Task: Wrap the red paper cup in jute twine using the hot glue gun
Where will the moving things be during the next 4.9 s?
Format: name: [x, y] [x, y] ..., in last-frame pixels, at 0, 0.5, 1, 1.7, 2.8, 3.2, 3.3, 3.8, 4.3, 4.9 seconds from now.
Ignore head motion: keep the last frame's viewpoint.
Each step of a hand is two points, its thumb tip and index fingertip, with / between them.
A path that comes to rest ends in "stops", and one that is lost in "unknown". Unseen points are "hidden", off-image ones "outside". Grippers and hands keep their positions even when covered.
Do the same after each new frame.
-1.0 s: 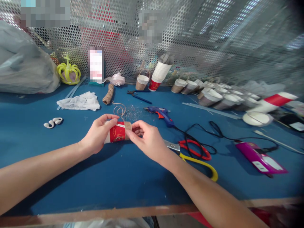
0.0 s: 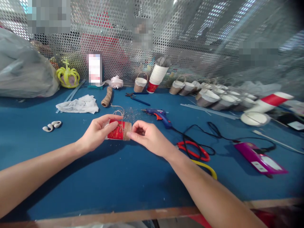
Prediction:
red paper cup: [118, 130] [124, 141] [121, 136] [119, 133] [116, 129] stops
blue hot glue gun: [160, 116] [160, 116] [160, 116] [164, 103] [146, 133] [146, 134] [146, 136] [143, 141] [143, 144] [146, 136]
left hand: [119, 122]/[122, 119] [124, 137]/[130, 133] [122, 131]/[124, 132] [120, 128]/[121, 126] [117, 121]/[117, 121] stops
right hand: [128, 131]/[135, 134] [132, 123]/[120, 123] [164, 110]/[163, 113] [156, 112]/[156, 114] [142, 140]/[148, 144] [141, 139]/[149, 144] [141, 141]/[149, 145] [143, 147]/[145, 147] [144, 148]/[143, 148] [142, 141]/[150, 146]

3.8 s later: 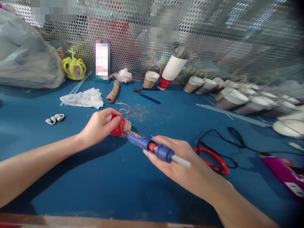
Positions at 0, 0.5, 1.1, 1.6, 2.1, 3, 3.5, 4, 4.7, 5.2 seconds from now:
blue hot glue gun: [150, 146] [149, 148] [154, 140] [155, 137] [156, 134] [160, 130] [157, 136] [151, 144] [158, 132] [157, 131]
left hand: [121, 118]/[120, 118] [121, 118]/[121, 119] [121, 120]/[121, 120] [121, 121]/[122, 120] [121, 122]/[122, 121] [121, 128]/[125, 125] [122, 121]/[122, 120] [120, 119]/[120, 118] [120, 127]/[124, 123] [120, 128]/[124, 124]
right hand: [150, 152]/[152, 153] [151, 154]/[150, 153] [149, 145]/[159, 153] [150, 142]/[158, 149] [149, 141]/[157, 148] [151, 139]/[161, 151] [150, 142]/[159, 150] [147, 148]/[158, 156] [150, 140]/[163, 153] [151, 138]/[160, 150]

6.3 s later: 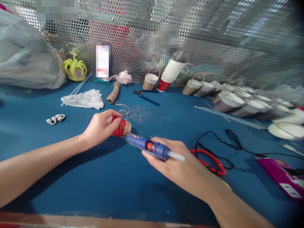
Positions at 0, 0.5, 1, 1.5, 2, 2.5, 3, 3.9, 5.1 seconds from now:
red paper cup: [120, 127] [120, 129] [120, 130] [121, 133] [123, 136] [125, 138] stops
blue hot glue gun: [147, 146] [154, 138] [164, 115] [162, 106] [157, 111] stops
jute twine strand: [123, 111] [123, 111] [123, 111] [123, 111] [123, 111] [125, 122] [131, 120] [133, 118] [135, 119]
left hand: [120, 120]/[121, 119] [121, 121]/[121, 119] [120, 123]/[122, 121] [121, 130]/[125, 126] [125, 138]/[131, 136] [125, 142]/[131, 143] [125, 135]/[129, 127] [126, 129]/[126, 125] [125, 132]/[127, 126]
right hand: [146, 150]/[150, 155] [148, 144]/[156, 151] [156, 122]/[158, 126] [154, 107]/[153, 108] [133, 112]/[134, 123] [122, 127]/[123, 126] [131, 119]/[134, 119] [134, 115]/[134, 112] [133, 119]/[133, 116]

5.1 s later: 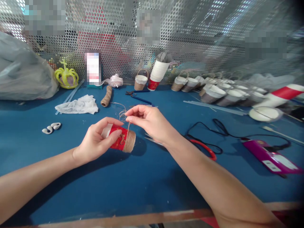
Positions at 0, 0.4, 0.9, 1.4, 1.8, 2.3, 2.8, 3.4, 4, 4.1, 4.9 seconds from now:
red paper cup: [121, 139] [121, 139] [121, 139] [121, 139] [117, 132] [113, 128] [113, 123] [119, 132] [118, 135] stops
jute twine strand: [127, 118] [127, 119] [124, 120] [123, 121] [123, 115] [113, 110] [113, 110] [118, 118] [115, 111] stops
left hand: [120, 132]/[121, 126] [120, 132]/[121, 127] [119, 133]/[121, 128] [120, 134]/[121, 129] [117, 120]/[116, 119] [113, 115]/[112, 116] [111, 110]/[112, 108] [119, 127]/[119, 115] [119, 123]/[116, 127] [118, 123]/[116, 127] [116, 125]/[114, 127]
right hand: [126, 119]/[126, 116] [126, 120]/[126, 117] [124, 123]/[123, 122] [122, 125]/[122, 124] [126, 115]/[123, 118] [117, 131]/[118, 123] [118, 131]/[121, 114] [126, 110]/[116, 119] [141, 100]/[135, 109] [150, 103]/[148, 108] [145, 121]/[146, 122]

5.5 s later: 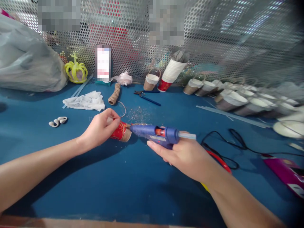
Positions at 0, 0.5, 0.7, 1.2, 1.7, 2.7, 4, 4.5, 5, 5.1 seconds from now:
blue hot glue gun: [155, 134] [154, 138] [154, 139] [154, 139] [157, 135] [157, 137] [155, 141] [159, 134] [160, 132] [162, 134]
left hand: [121, 120]/[117, 122] [120, 120]/[117, 122] [120, 120]/[117, 122] [120, 120]/[117, 122] [121, 123]/[118, 123] [120, 124]/[119, 124] [120, 123]/[118, 124] [121, 125]/[119, 126] [121, 128]/[120, 128] [121, 128]/[120, 128]
right hand: [149, 143]/[162, 154] [149, 145]/[158, 153] [149, 145]/[158, 153] [149, 146]/[160, 155] [151, 143]/[165, 157] [155, 142]/[157, 152] [154, 150]/[154, 156] [155, 142]/[167, 156] stops

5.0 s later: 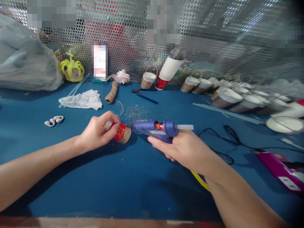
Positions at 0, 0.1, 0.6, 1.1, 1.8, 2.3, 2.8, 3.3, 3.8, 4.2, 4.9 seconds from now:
blue hot glue gun: [155, 129] [157, 131] [157, 131] [155, 133] [151, 139] [153, 135] [154, 128] [155, 132] [154, 135] [160, 108] [148, 108]
left hand: [118, 126]/[117, 126] [118, 126]/[117, 126] [118, 126]/[117, 126] [118, 123]/[116, 124] [117, 120]/[115, 122] [117, 122]/[115, 123] [117, 126]/[117, 127] [117, 125]/[116, 126] [117, 122]/[115, 123] [117, 122]/[115, 122] [121, 129]/[122, 130]
right hand: [150, 138]/[163, 152] [151, 138]/[163, 152] [151, 138]/[165, 154] [153, 141]/[154, 150] [149, 147]/[152, 153] [151, 142]/[152, 149] [149, 136]/[162, 149] [151, 139]/[160, 150] [151, 144]/[154, 150] [154, 114]/[157, 119] [150, 105]/[154, 113]

